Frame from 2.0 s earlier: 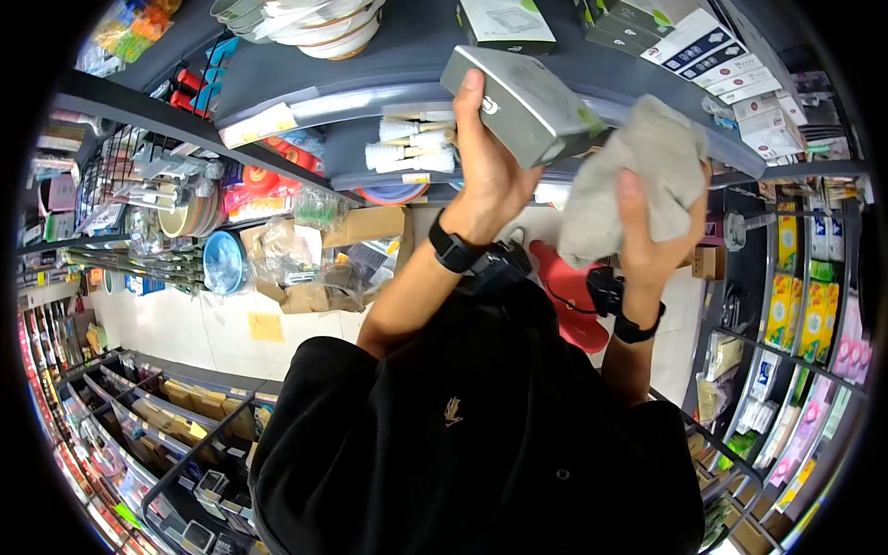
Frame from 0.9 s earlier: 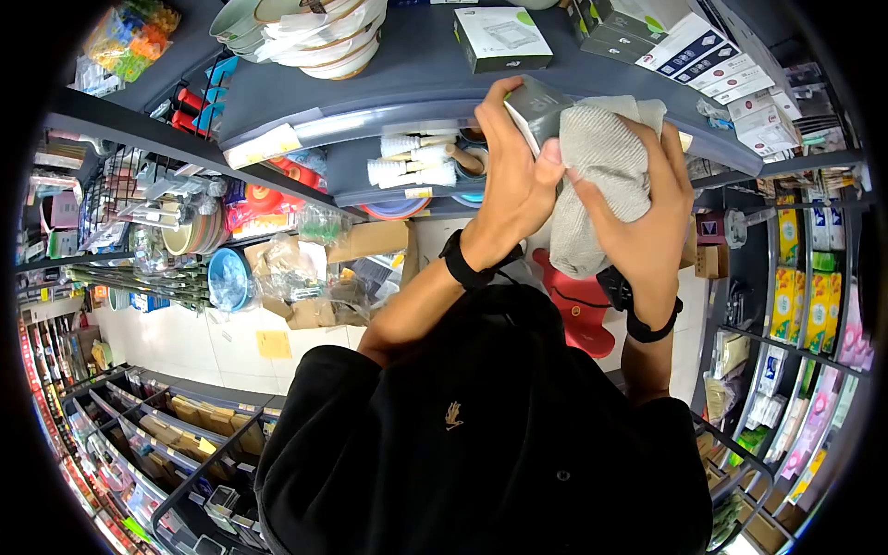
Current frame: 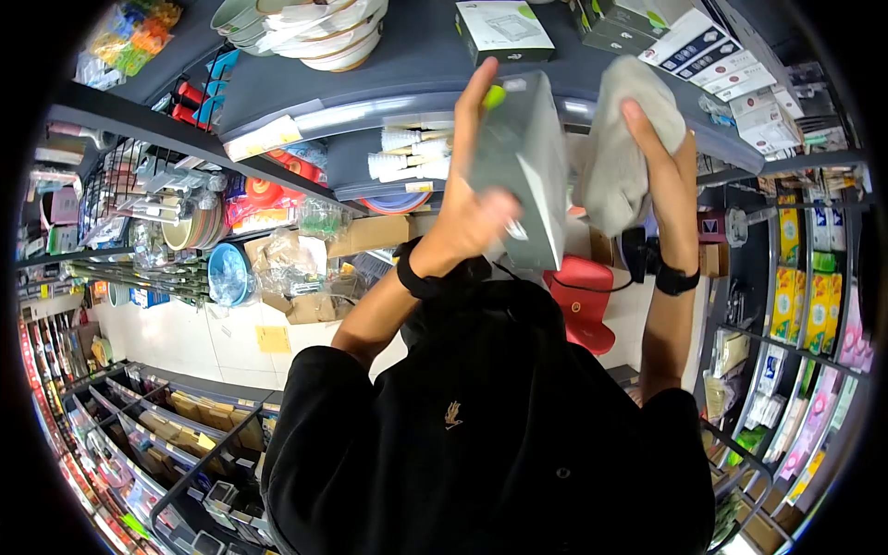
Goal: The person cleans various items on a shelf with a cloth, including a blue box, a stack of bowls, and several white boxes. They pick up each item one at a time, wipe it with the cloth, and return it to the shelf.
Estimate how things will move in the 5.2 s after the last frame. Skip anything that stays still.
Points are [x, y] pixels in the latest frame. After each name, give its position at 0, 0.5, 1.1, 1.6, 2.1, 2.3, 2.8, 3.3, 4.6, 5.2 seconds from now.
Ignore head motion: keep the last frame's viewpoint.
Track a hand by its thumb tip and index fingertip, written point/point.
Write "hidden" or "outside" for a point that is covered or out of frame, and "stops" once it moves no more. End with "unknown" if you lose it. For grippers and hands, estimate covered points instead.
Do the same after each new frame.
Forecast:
grey cleaning cloth: [624, 146] [691, 196] [616, 224] [666, 233] [697, 189] [703, 170] [709, 167] [707, 173] [679, 202] [675, 203]
white and grey box with green dot: [522, 169] [628, 155] [593, 92] [531, 19] [516, 6] [524, 12] [526, 16] [524, 11] [532, 7] outside
left hand: [532, 210]/[493, 67] [617, 238]/[566, 97] [592, 164]/[534, 40] [522, 51]/outside [536, 41]/outside [538, 34]/outside [531, 49]/outside [523, 32]/outside [559, 33]/outside [553, 10]/outside
right hand: [622, 110]/[622, 90] [711, 180]/[681, 141] [668, 204]/[627, 167] [705, 224]/[679, 197] [725, 181]/[698, 156] [727, 164]/[698, 139] [727, 174]/[699, 145] [724, 175]/[701, 147] [703, 186]/[674, 162] [697, 186]/[669, 164]

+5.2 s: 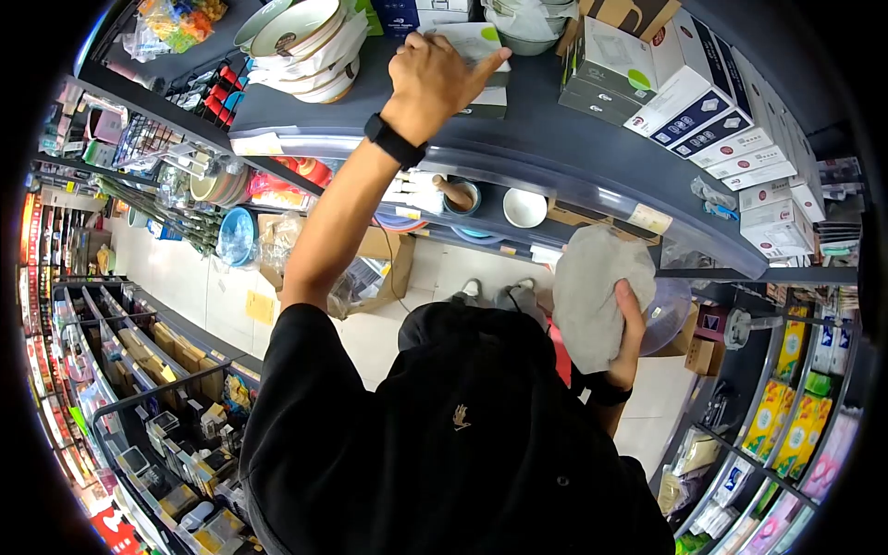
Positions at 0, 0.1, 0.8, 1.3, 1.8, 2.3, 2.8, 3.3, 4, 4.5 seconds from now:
grey cleaning cloth: [599, 294] [593, 296] [577, 307] [615, 306] [629, 264] [682, 262] [634, 221] [653, 232] [602, 282] [580, 301]
white and grey box with green dot: [472, 53] [479, 52] [470, 65] [470, 74] stops
white and grey box with green dot: [615, 61] [615, 61] [615, 61] [639, 64] [622, 81] [621, 112] [564, 192] [546, 239] [518, 259] [525, 265]
left hand: [506, 65]/[434, 48] [502, 76]/[437, 40] [431, 87]/[481, 40] [601, 92]/[625, 41] [585, 119]/[610, 60] [594, 153]/[627, 64] [564, 201]/[547, 144] [516, 258]/[508, 190] [502, 269]/[522, 209] [511, 233]/[516, 175]
right hand: [627, 281]/[611, 249] [621, 285]/[606, 253] [600, 293]/[596, 260] [641, 307]/[634, 261] [690, 235]/[661, 203] [744, 238]/[720, 196] [618, 204]/[633, 177] [651, 239]/[644, 199] [606, 277]/[602, 220] [567, 268]/[579, 239]

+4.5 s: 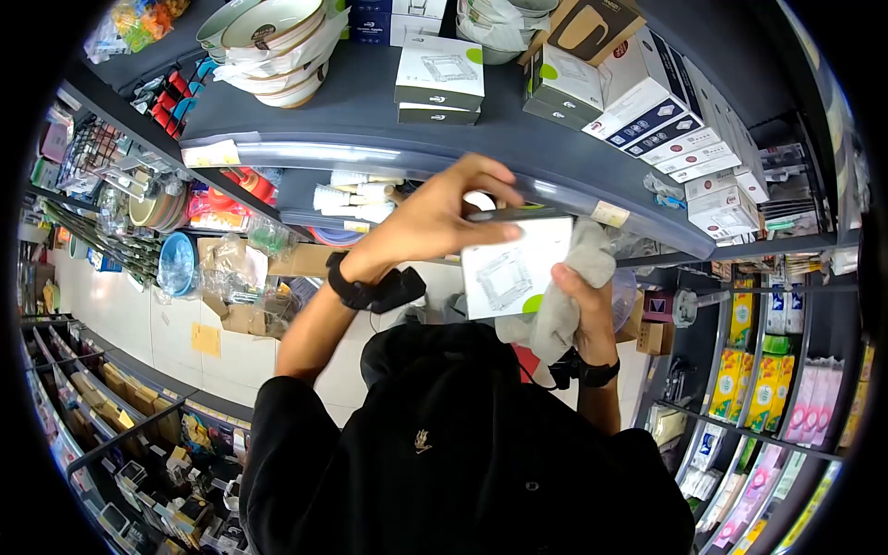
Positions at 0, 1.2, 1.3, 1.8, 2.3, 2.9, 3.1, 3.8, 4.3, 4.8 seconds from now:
grey cleaning cloth: [572, 291] [620, 274] [578, 253] [593, 257] [568, 238] [582, 198] [591, 257] [565, 272] [575, 289] [597, 269]
white and grey box with green dot: [516, 264] [503, 274] [517, 266] [493, 208] [522, 204] [543, 213] [545, 220] [486, 57] [449, 48] [458, 35]
left hand: [511, 233]/[506, 178] [508, 282]/[501, 207] [525, 284]/[517, 209] [475, 191]/[466, 180] [529, 204]/[498, 181] [548, 254]/[503, 167] [540, 263]/[512, 154] [505, 66]/[466, 11] [435, 82]/[435, 17] [467, 80]/[422, 26]
right hand: [559, 263]/[562, 236] [637, 280]/[632, 228] [576, 268]/[581, 217] [625, 252]/[604, 218] [585, 235]/[556, 200] [572, 209]/[574, 178] [620, 239]/[588, 194] [600, 249]/[576, 225] [599, 277]/[590, 251] [622, 261]/[619, 234]

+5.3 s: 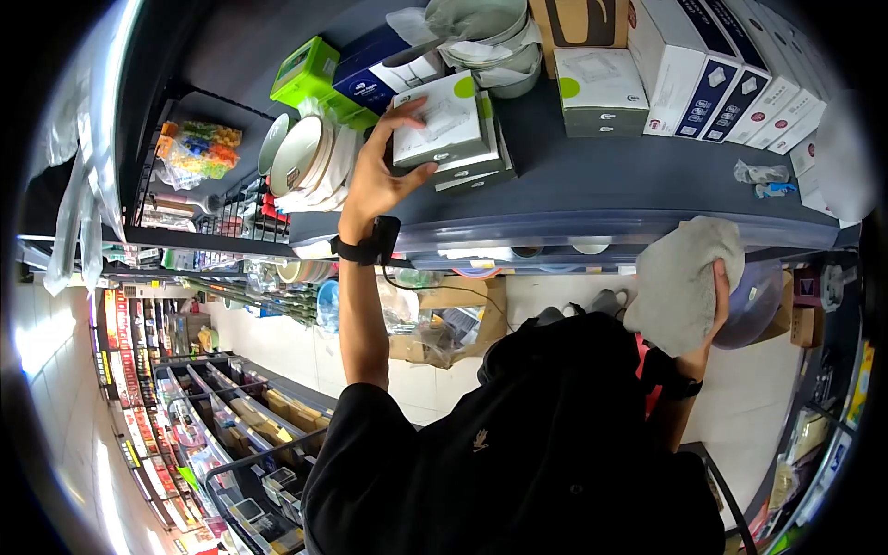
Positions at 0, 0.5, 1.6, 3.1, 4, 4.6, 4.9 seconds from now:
grey cleaning cloth: [683, 282] [687, 280] [688, 320] [708, 325] [716, 257] [736, 295] [738, 312]
white and grey box with green dot: [601, 83] [601, 83] [601, 83] [673, 243] [660, 280] [628, 288] [689, 276]
left hand: [436, 166]/[424, 121] [454, 170]/[411, 91] [457, 183]/[396, 100] [661, 258]/[691, 243] [655, 369]/[643, 239] [582, 355]/[666, 256] [653, 365]/[698, 238]
right hand: [679, 290]/[716, 253] [688, 287]/[712, 254] [690, 329]/[715, 294] [722, 264]/[724, 227] [708, 256]/[681, 230] [778, 283]/[745, 251] [771, 299]/[749, 263]

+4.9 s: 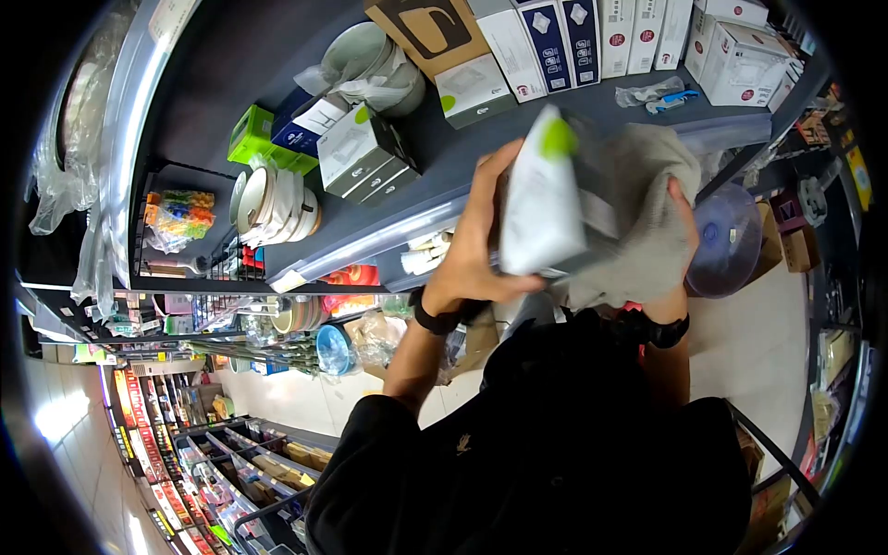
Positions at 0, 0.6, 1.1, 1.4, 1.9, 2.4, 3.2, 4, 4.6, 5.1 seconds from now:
grey cleaning cloth: [642, 215] [612, 221] [608, 206] [670, 210] [678, 218] [579, 177] [336, 283] [355, 301] [441, 297] [415, 288]
white and grey box with green dot: [559, 194] [551, 244] [527, 227] [560, 234] [598, 251] [489, 231] [401, 274] [368, 258] [369, 256] [332, 218]
left hand: [524, 274]/[524, 150] [536, 224]/[536, 211] [561, 240]/[489, 199] [579, 241]/[512, 190] [593, 216]/[570, 195] [453, 228]/[503, 198] [375, 260]/[429, 229] [336, 253]/[378, 212] [331, 252]/[381, 217] [313, 223]/[310, 186]
right hand: [674, 188]/[633, 165] [608, 215]/[590, 187] [572, 224]/[588, 175] [682, 198]/[672, 159] [652, 255]/[658, 212] [557, 242]/[547, 187] [384, 295]/[360, 260] [399, 307]/[379, 274] [489, 241]/[500, 201] [441, 229]/[443, 194]

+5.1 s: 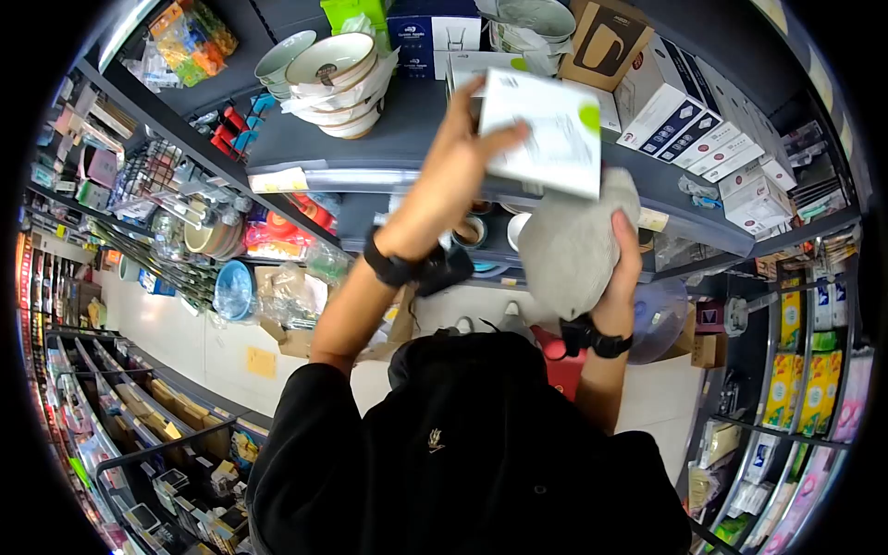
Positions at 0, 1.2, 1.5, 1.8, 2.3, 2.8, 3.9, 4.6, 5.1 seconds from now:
grey cleaning cloth: [573, 246] [545, 163] [545, 163] [545, 163] [545, 163] [545, 163] [618, 147] [713, 254] [705, 250]
white and grey box with green dot: [541, 133] [498, 70] [493, 69] [489, 67] [498, 69] stops
white and grey box with green dot: [606, 111] [606, 111] [606, 111] [606, 111] [606, 111] [606, 111] [606, 111] [601, 112] [582, 139]
left hand: [527, 124]/[491, 85] [466, 47]/[464, 48] [484, 96]/[445, 51] [487, 111]/[435, 49] [481, 122]/[442, 59] [464, 102]/[448, 73] [586, 158]/[578, 136] [625, 140]/[586, 88] [578, 153]/[578, 109]
right hand: [618, 207]/[595, 180] [525, 50]/[509, 59] [522, 50]/[511, 58] [515, 52]/[508, 55] [510, 120]/[519, 105] [525, 99]/[532, 88] [609, 177]/[629, 142] [713, 282]/[709, 263] [704, 278]/[704, 259]

